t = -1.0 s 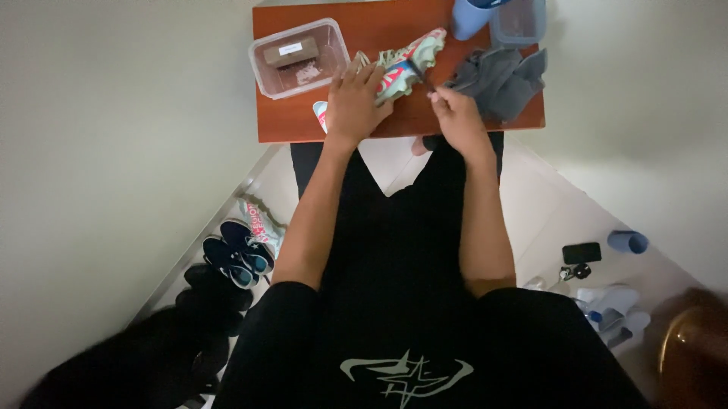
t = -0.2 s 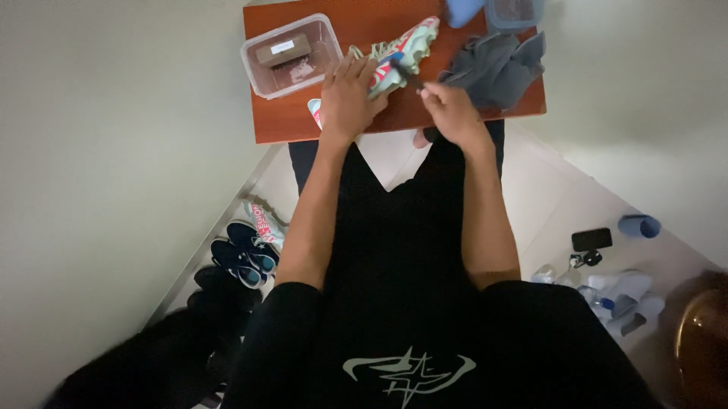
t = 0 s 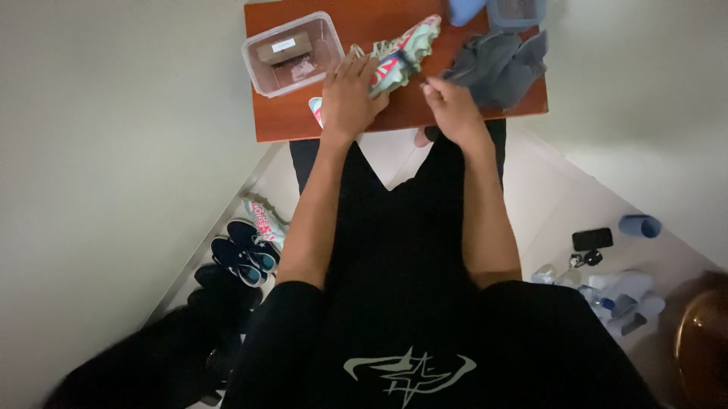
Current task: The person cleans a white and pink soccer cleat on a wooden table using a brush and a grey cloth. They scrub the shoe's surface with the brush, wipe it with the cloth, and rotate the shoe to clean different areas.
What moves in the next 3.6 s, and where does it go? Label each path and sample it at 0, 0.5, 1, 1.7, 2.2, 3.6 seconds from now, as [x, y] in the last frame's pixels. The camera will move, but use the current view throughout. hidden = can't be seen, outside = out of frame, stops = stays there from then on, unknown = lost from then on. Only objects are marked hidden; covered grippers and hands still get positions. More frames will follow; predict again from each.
small dark brush with blue head: [414, 69] [399, 85] [415, 66] [409, 75] [415, 65] [411, 71]

